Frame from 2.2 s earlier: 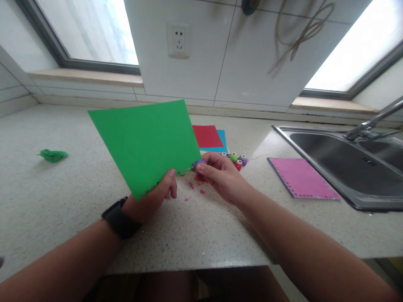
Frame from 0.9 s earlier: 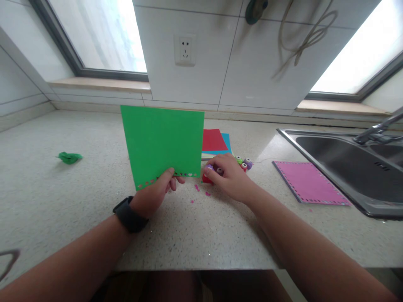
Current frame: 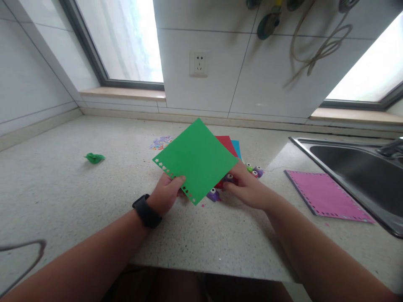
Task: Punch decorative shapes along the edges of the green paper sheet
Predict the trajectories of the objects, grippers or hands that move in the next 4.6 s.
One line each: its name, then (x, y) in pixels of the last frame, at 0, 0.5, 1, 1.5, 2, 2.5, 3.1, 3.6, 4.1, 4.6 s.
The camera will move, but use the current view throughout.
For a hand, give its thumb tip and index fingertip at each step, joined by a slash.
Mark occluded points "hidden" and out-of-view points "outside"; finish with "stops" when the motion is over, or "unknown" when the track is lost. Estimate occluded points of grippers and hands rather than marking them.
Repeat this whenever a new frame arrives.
green paper sheet: (196, 160) (199, 150) (177, 136) (189, 146) (193, 150) (186, 141) (176, 139) (176, 139) (185, 142) (184, 142)
purple craft punch: (213, 195) (213, 195) (217, 190) (226, 186) (222, 190) stops
purple craft punch: hidden hidden (189, 167) (189, 167) (189, 167) (189, 167) (189, 167) (200, 161) (217, 152) (210, 166)
left hand: (189, 177)/(190, 173) (187, 168)/(184, 178) (173, 156)/(171, 165) (178, 160)/(177, 169) (179, 158)/(178, 169) (177, 156)/(177, 163) (177, 156)/(174, 159) (178, 156)/(176, 157) (181, 160)/(182, 155) (186, 161)/(185, 157)
right hand: (223, 181)/(213, 180) (224, 161)/(222, 170) (213, 194)/(217, 189) (218, 186)/(219, 184) (215, 178)/(217, 177) (217, 172)/(212, 160) (209, 164)/(204, 160) (187, 166)/(184, 162) (219, 149)/(219, 148) (212, 165)/(212, 162)

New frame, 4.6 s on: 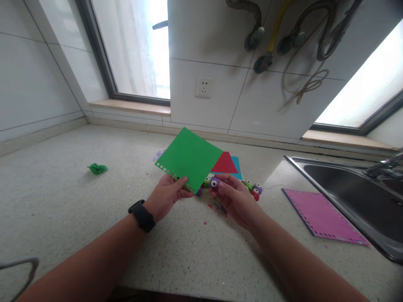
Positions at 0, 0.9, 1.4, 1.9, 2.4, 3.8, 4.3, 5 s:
purple craft punch: (215, 184) (212, 189) (212, 191) (211, 193) (212, 189) (205, 197) stops
left hand: (191, 177)/(190, 172) (191, 182)/(190, 169) (193, 183)/(191, 175) (194, 184)/(191, 173) (195, 185)/(193, 176) (199, 190)/(196, 192) stops
right hand: (217, 183)/(216, 178) (207, 199)/(213, 185) (207, 202)/(214, 187) (205, 204)/(213, 190) (207, 194)/(207, 185) (202, 195)/(205, 202) (202, 195)/(205, 204) (201, 196)/(205, 206)

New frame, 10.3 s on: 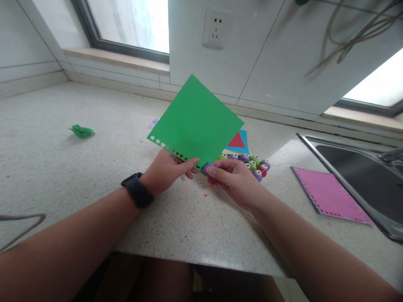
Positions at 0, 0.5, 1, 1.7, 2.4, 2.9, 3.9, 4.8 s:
green paper sheet: (195, 122) (196, 123) (195, 125) (194, 122) (205, 132) (205, 134) (212, 126) (219, 122)
purple craft punch: (208, 169) (209, 171) (210, 171) (213, 168) (209, 178) (209, 176) (211, 180) (211, 180)
left hand: (200, 161)/(196, 162) (200, 161)/(197, 162) (202, 163)/(197, 164) (194, 150)/(192, 150) (192, 150)/(193, 149) (192, 148)/(196, 144) (191, 147)/(192, 153) (193, 150)/(194, 162)
right hand: (205, 169)/(209, 178) (205, 168)/(210, 179) (205, 169)/(213, 178) (208, 166)/(210, 175) (206, 179)/(205, 181) (206, 178)/(203, 180) (237, 144)/(234, 147) (243, 140)/(241, 145)

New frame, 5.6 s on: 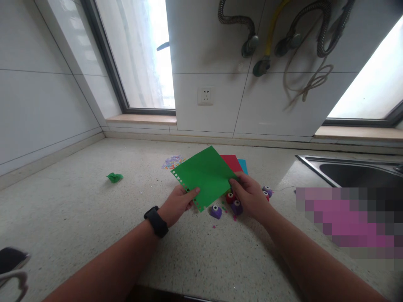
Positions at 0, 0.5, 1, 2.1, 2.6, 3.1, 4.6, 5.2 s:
green paper sheet: (204, 176) (206, 173) (201, 168) (191, 161) (190, 162) (192, 162) (197, 164) (202, 166)
green craft punch: hidden hidden hidden (212, 186) (221, 179) (217, 183) (218, 188) (212, 193)
left hand: (201, 188)/(196, 195) (196, 184)/(194, 195) (197, 184)/(194, 194) (190, 178)/(191, 189) (191, 179)/(192, 190) (193, 180)/(193, 194) (194, 184)/(196, 199) (197, 185)/(196, 201)
right hand: (230, 179)/(227, 182) (232, 176)/(230, 179) (234, 174)/(231, 173) (216, 191)/(214, 183) (218, 182)/(221, 178) (219, 183)/(224, 182) (212, 192)/(215, 187) (209, 192)/(211, 196)

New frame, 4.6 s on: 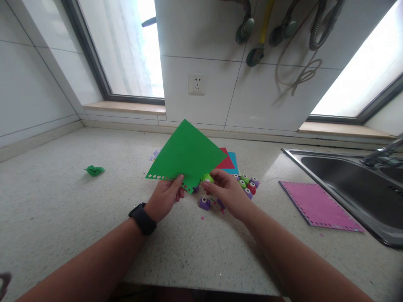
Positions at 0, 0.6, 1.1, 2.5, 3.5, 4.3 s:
green paper sheet: (186, 155) (191, 158) (191, 157) (190, 156) (192, 159) (194, 164)
green craft punch: (207, 180) (201, 185) (197, 188) (200, 190) (209, 188) (207, 192)
left hand: (183, 176)/(185, 191) (186, 177)/(185, 193) (186, 178)/(186, 191) (185, 176)/(185, 190) (185, 174)/(186, 183) (182, 174)/(185, 178)
right hand: (201, 184)/(205, 179) (199, 183)/(200, 188) (196, 185)/(200, 192) (197, 183)/(203, 192) (205, 189)/(208, 192) (224, 166)/(215, 173)

